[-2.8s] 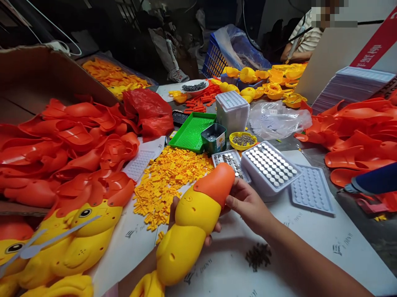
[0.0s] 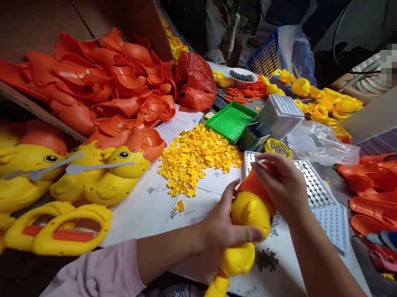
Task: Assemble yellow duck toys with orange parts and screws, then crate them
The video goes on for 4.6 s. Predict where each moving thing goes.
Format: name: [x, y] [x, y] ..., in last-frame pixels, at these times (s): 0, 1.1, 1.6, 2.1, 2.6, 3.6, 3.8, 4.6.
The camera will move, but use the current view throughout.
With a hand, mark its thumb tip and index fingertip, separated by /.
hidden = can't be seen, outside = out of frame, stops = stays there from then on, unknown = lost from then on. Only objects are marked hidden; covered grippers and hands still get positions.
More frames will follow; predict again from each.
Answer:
yellow duck toy body with handle: [244, 235] hidden hidden [220, 197] [226, 200] [236, 215] stops
orange lower beak piece: hidden hidden hidden [254, 163] [253, 158] [260, 172] stops
orange upper beak piece: [256, 186] hidden hidden [236, 150] [233, 147] [244, 162] stops
thin white plastic pull tab: hidden [208, 211] [231, 203] [246, 206] [271, 199] [306, 211] [290, 213] [295, 226]
right hand: [252, 165]/[253, 160] [231, 208]/[227, 215] [244, 210]/[238, 208] [251, 210]/[243, 208] [255, 198]/[252, 197] [268, 204]/[278, 205] [268, 206]/[282, 207] [261, 203]/[264, 201]

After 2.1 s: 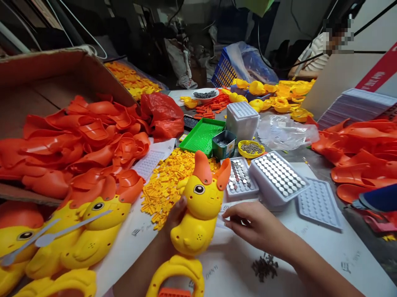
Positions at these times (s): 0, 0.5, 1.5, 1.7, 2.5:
yellow duck toy body with handle: [197, 219] [201, 220] [214, 233] stops
orange lower beak piece: [223, 174] [219, 170] [228, 181] stops
orange upper beak piece: [202, 167] [197, 167] [212, 177] stops
thin white plastic pull tab: [223, 219] [243, 205] [269, 207] [255, 214] [263, 225]
left hand: [181, 195]/[206, 196] [184, 199]/[206, 196] [207, 212]/[204, 190] [207, 212]/[204, 190] [204, 212]/[212, 202]
right hand: [228, 222]/[222, 222] [228, 208]/[225, 209] [240, 211]/[244, 209] [240, 213]/[244, 211] [233, 211]/[232, 210]

